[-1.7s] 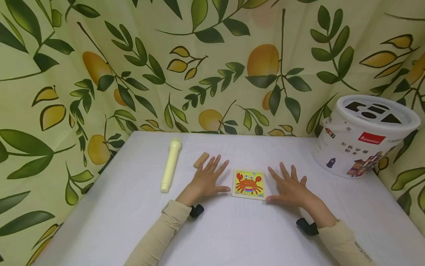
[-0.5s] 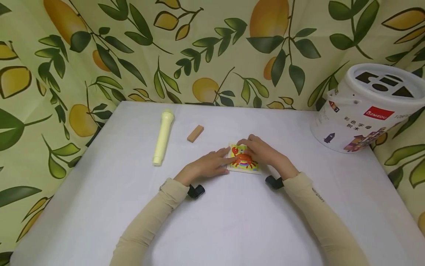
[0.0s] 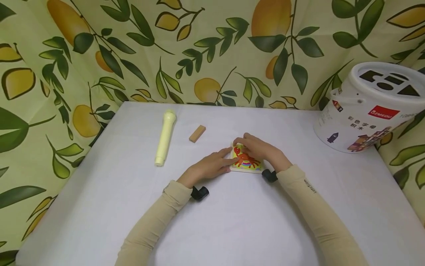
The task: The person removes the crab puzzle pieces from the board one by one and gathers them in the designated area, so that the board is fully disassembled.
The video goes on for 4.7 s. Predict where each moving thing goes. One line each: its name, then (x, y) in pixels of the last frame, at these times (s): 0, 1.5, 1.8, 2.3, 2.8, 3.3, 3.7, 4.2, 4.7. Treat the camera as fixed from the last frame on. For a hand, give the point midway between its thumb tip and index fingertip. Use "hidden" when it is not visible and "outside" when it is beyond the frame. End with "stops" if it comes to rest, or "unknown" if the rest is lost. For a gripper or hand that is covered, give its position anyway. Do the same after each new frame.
puzzle piece with red crab claw: (237, 150) (271, 143) stops
puzzle piece with crab eyes: (247, 151) (247, 151) (247, 151) (247, 151) (244, 149) (246, 148) (247, 147) (247, 146) (276, 142)
right hand: (240, 149) (277, 139) (275, 142) (264, 140) (244, 149) (244, 150) (245, 147) (249, 142) (280, 137)

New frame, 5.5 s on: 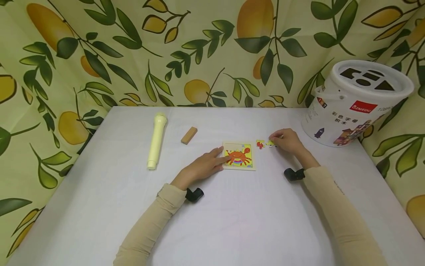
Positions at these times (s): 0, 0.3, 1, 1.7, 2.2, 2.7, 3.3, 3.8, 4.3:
puzzle piece with red crab claw: (247, 149) (247, 149) (247, 149) (247, 148) (248, 147) (277, 141) (287, 145) stops
right hand: (273, 139) (255, 145) (246, 152) (247, 148) (252, 141) (280, 135) (289, 140) (273, 139) (231, 153)

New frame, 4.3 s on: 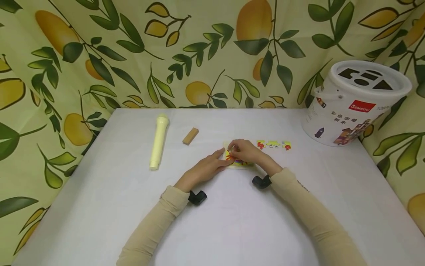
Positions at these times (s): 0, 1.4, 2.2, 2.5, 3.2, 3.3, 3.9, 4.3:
puzzle piece with crab side and upper legs: (229, 154) (230, 154) (247, 147) (263, 153) stops
right hand: (232, 153) (232, 153) (251, 143) (267, 150) (266, 149) (262, 149) (240, 153) (240, 153)

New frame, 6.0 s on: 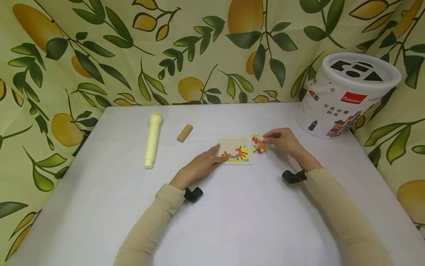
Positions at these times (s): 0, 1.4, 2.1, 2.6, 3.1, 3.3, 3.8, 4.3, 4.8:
puzzle piece with orange crab body: (261, 145) hidden hidden hidden hidden hidden (271, 151) stops
puzzle piece with crab side and upper legs: (243, 150) (242, 151) (242, 150) (242, 151) (242, 149) (248, 148) (280, 148) (284, 151) (284, 151)
right hand: (265, 139) (243, 149) (243, 151) (246, 147) (246, 145) (251, 144) (284, 145) (290, 148) (260, 149)

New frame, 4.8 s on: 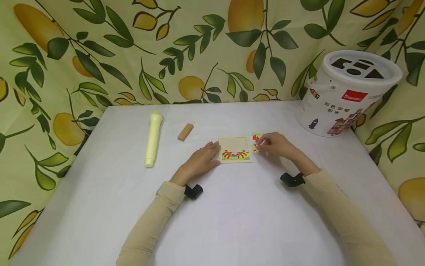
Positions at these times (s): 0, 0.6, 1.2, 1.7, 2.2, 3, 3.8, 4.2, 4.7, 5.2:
puzzle piece with lower crab legs: (226, 155) (225, 155) (226, 154) (227, 154) (256, 156) (259, 161) hidden hidden hidden (261, 162)
right hand: (261, 148) (228, 155) (228, 154) (229, 150) (259, 151) (262, 156) (235, 157) (235, 157) (236, 155) (243, 149)

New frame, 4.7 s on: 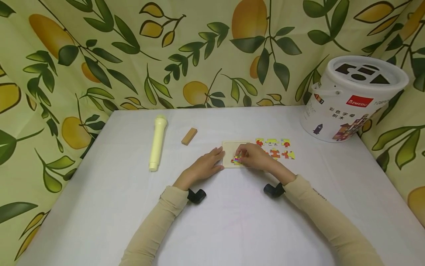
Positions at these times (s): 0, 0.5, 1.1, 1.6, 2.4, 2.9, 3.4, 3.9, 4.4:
puzzle piece with striped crab belly: (238, 160) (241, 158) (279, 167) (278, 167) hidden hidden hidden hidden (279, 167)
puzzle piece with crab legs and blue mark: (248, 160) (248, 160) (248, 160) (248, 160) (247, 160) (248, 160) (248, 159) (249, 158) (285, 157)
right hand: (240, 159) (246, 154) (284, 162) (283, 164) (248, 159) (249, 162) (249, 160) (254, 155) (286, 152)

